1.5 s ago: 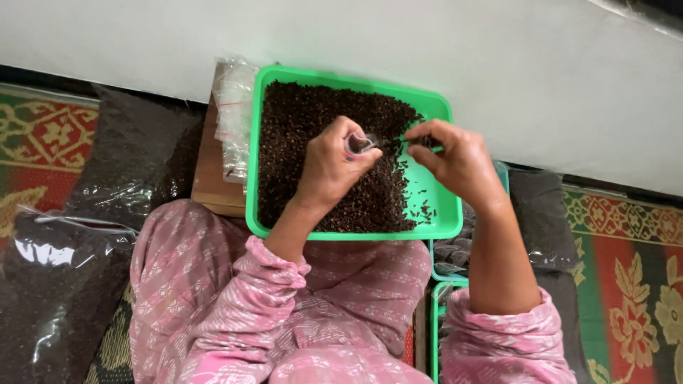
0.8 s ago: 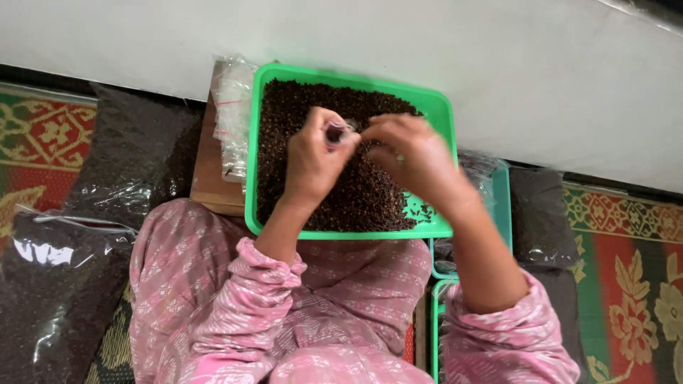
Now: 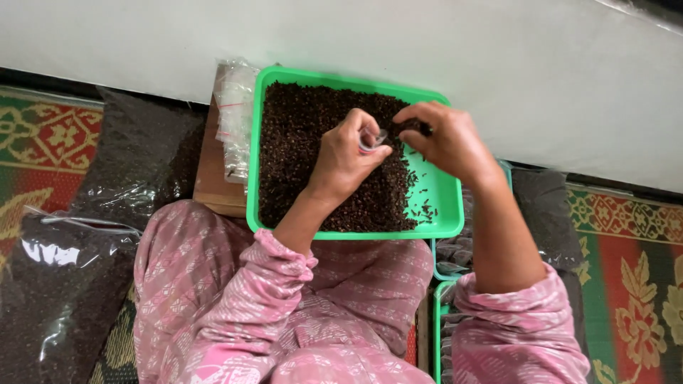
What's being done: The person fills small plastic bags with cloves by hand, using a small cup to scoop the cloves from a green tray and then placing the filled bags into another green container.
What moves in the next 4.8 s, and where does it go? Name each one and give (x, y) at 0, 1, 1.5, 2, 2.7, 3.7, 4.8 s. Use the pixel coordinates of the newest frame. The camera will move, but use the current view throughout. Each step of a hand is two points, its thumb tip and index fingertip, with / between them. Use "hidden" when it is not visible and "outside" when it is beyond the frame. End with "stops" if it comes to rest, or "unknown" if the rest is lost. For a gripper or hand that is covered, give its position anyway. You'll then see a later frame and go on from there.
small clear zip bag of cloves: (369, 142) (365, 149) (362, 153) (363, 153) (383, 151) (408, 166) (515, 189)
left hand: (388, 151)/(374, 133) (382, 168)/(366, 120) (376, 174)/(360, 132) (378, 169)/(361, 133) (390, 185)/(382, 156) (413, 154)/(408, 152) (399, 204)/(408, 202)
right hand: (403, 136)/(397, 117) (427, 176)/(421, 144) (385, 195)/(385, 162) (381, 150)/(376, 135) (409, 151)/(409, 147) (421, 165)/(424, 146) (527, 191)/(527, 191)

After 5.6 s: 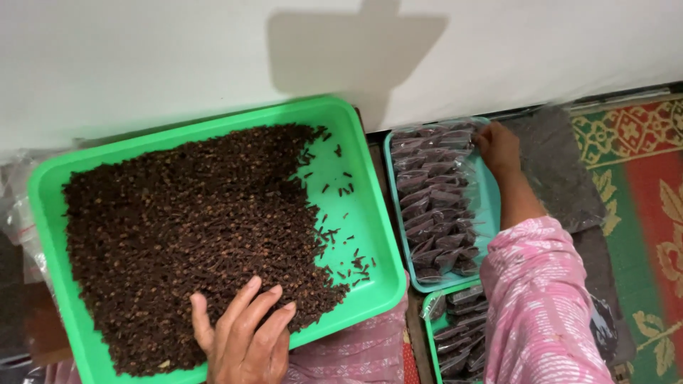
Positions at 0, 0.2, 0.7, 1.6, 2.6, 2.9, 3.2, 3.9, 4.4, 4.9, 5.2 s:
small clear zip bag: hidden hidden hidden hidden (1, 242) outside outside (227, 328) (223, 331) (213, 350) (232, 327)
left hand: (280, 312)/(293, 309) (278, 324)/(292, 311) (269, 353)/(276, 351) (57, 224)/(48, 224) (3, 251)/(2, 253) outside outside (228, 324)/(202, 300) (235, 328)/(211, 333) (233, 356)/(237, 327) (240, 326)/(226, 320)
right hand: (474, 136)/(480, 140) (486, 141)/(488, 123) (349, 272)/(340, 272) (316, 277)/(300, 271) (307, 283)/(292, 279) (310, 280)/(292, 281) (295, 289)/(282, 278) (246, 318)/(233, 312) (250, 346)/(237, 337) (237, 340)/(223, 344) (247, 338)/(223, 338)

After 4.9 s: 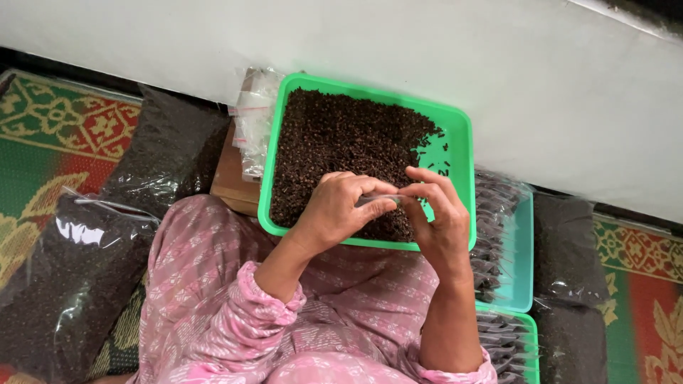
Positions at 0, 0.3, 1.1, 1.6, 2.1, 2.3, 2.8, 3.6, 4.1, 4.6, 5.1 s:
small clear zip bag: (382, 198) (385, 198) (383, 206) (391, 203) (408, 181) (410, 179) (405, 185) (331, 162) (336, 168) (355, 165) (375, 161)
left hand: (399, 202)/(395, 195) (392, 199)/(384, 192) (395, 213)/(375, 204) (393, 207)/(388, 191) (385, 192)/(382, 185) (380, 198)/(377, 200) (413, 198)/(409, 150) (362, 165)/(343, 140) (366, 174)/(344, 143) (375, 177)/(361, 147) (384, 169)/(376, 154)
right hand: (403, 195)/(401, 189) (413, 194)/(414, 178) (401, 216)/(396, 201) (404, 215)/(406, 212) (425, 195)/(425, 196) (425, 195)/(426, 198) (395, 204)/(404, 200) (420, 230)/(429, 184) (379, 217)/(399, 170) (384, 190)/(375, 175) (382, 165)/(373, 146)

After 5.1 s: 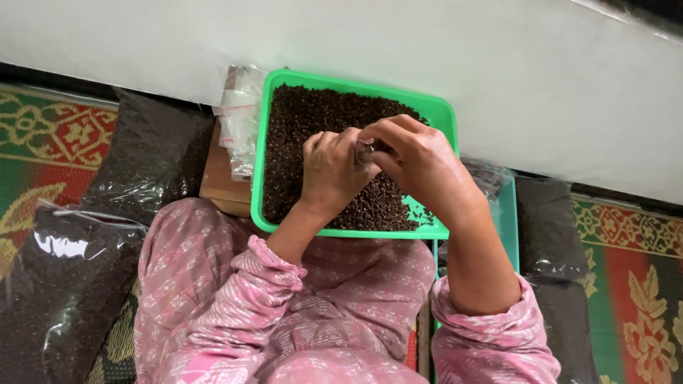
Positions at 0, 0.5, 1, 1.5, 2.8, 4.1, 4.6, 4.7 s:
small clear zip bag: (363, 153) (311, 137) (295, 135) (292, 147) (301, 158) (300, 156) (349, 143) (351, 146)
left hand: (372, 160)/(363, 145) (337, 143)/(319, 121) (322, 137)/(302, 116) (315, 143)/(299, 131) (309, 148)/(300, 148) (320, 145)/(302, 144) (374, 150)/(353, 128) (373, 155)/(356, 134)
right hand: (371, 155)/(361, 137) (325, 173)/(323, 151) (304, 181)/(301, 161) (313, 177)/(307, 155) (290, 125)/(294, 112) (348, 168)/(348, 153) (399, 217)/(410, 161) (392, 216)/(403, 158)

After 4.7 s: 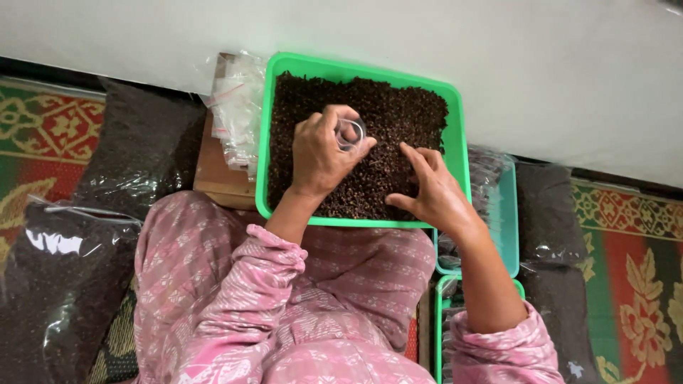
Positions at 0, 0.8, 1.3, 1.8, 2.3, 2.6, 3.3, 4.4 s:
small clear zip bag: (349, 133) (352, 142) (352, 140) (351, 142) (358, 144) (356, 144) stops
left hand: (371, 142)/(353, 120) (364, 142)/(352, 129) stops
right hand: (391, 205)/(402, 145) (367, 149)/(356, 129) (382, 142)/(375, 108) (369, 183)/(369, 155) (377, 153)/(368, 141) (352, 156)/(342, 135) (411, 210)/(424, 166) (369, 146)/(368, 119)

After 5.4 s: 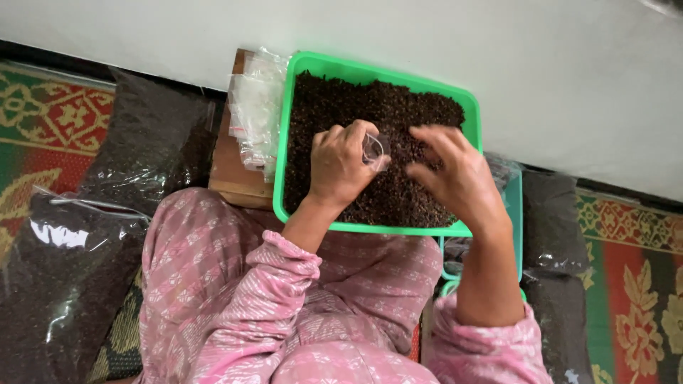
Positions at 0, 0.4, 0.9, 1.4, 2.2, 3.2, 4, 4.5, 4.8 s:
small clear zip bag: (375, 150) (375, 151) (372, 150) (389, 143) (402, 155) (409, 148) (396, 162) stops
left hand: (386, 156)/(372, 134) (387, 160)/(373, 138) (387, 158)/(370, 134) (406, 173)/(384, 125) (401, 183)/(396, 159) (437, 192)/(390, 106) (415, 172)/(402, 136) stops
right hand: (406, 171)/(411, 135) (394, 187)/(395, 160) (385, 150)/(381, 126) (412, 148)/(408, 146) (430, 147)/(427, 142) (430, 141)/(424, 140) (420, 180)/(419, 173) (433, 158)/(433, 137) (410, 199)/(413, 179)

